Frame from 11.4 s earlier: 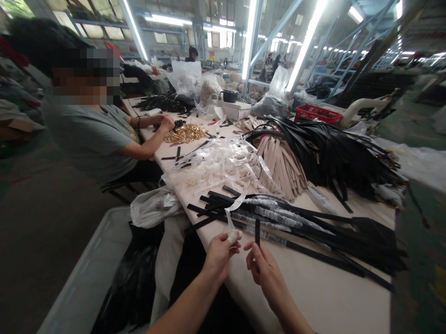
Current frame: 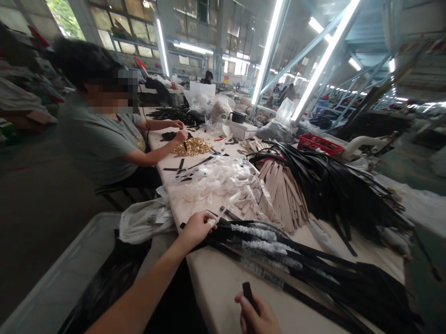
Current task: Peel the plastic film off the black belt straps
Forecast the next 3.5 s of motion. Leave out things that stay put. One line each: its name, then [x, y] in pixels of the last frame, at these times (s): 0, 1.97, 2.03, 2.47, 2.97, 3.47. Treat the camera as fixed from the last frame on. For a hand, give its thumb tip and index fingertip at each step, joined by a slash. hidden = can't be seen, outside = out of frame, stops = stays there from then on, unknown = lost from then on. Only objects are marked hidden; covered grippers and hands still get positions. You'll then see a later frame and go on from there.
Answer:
clear plastic film sleeve: [217, 217] [234, 243] [233, 244] [229, 247] [221, 247] [221, 245]
left hand: [212, 222]/[215, 221] [227, 295]/[227, 284] [227, 294]/[227, 287] [225, 285]/[225, 293] [233, 289]/[234, 293] [238, 285]/[239, 295]

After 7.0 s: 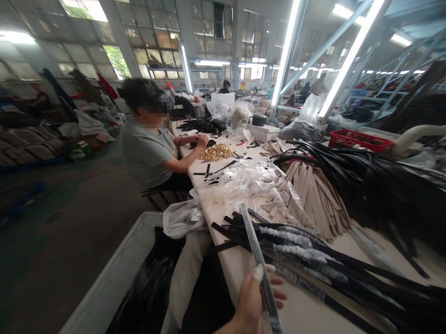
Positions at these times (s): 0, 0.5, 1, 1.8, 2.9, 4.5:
black belt strap: [263, 276] [264, 281] [267, 299] [252, 298] [333, 247] hidden
clear plastic film sleeve: [257, 255] [257, 261] [260, 265] [252, 313] [295, 231] hidden
left hand: [263, 273]/[273, 281] [259, 259]/[268, 263] [265, 275]/[274, 283] [261, 238]/[264, 253] [272, 234]/[275, 222] [285, 273]/[296, 272]

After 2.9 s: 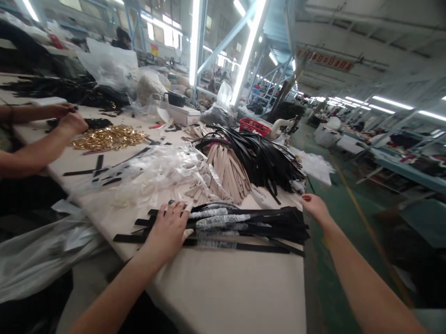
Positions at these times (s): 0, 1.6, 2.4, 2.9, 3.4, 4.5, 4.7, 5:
black belt strap: hidden [289, 244] [238, 282] [240, 271] hidden [215, 304] [222, 314] [224, 316]
clear plastic film sleeve: hidden [210, 249] [213, 228] [221, 212] [221, 202] [188, 228] stops
left hand: [191, 225]/[194, 213] [208, 255]/[216, 249] [214, 226]/[211, 218] [173, 204]/[177, 202] [174, 211]/[184, 203] [205, 242]/[208, 241] [201, 242]/[203, 242] [200, 242]/[200, 250]
right hand: [300, 196]/[303, 199] [243, 180]/[246, 181] [217, 235]/[219, 236] [225, 215]/[230, 210] unknown

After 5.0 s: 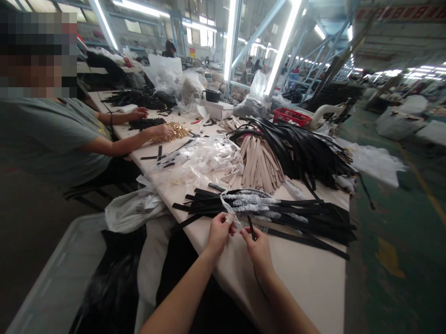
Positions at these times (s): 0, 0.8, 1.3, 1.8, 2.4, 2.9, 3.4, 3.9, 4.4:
black belt strap: [256, 274] [261, 266] [262, 265] [264, 266] [263, 274] [251, 263] [249, 258] [249, 255] [247, 251]
clear plastic film sleeve: [226, 204] [243, 210] [247, 211] [248, 211] [246, 210] [236, 201] [237, 201] [237, 201] [240, 204]
left hand: [235, 214]/[235, 221] [243, 227]/[242, 226] [245, 227]/[243, 229] [246, 231]/[243, 234] [248, 241]/[244, 244] [240, 220]/[243, 224] [241, 217]/[244, 225] [243, 218]/[245, 225] [247, 225]/[249, 229]
right hand: [242, 230]/[243, 232] [246, 231]/[246, 232] [246, 231]/[250, 234] [246, 236]/[251, 236] [242, 231]/[243, 235] [247, 239]/[237, 248] [244, 237]/[235, 248] stops

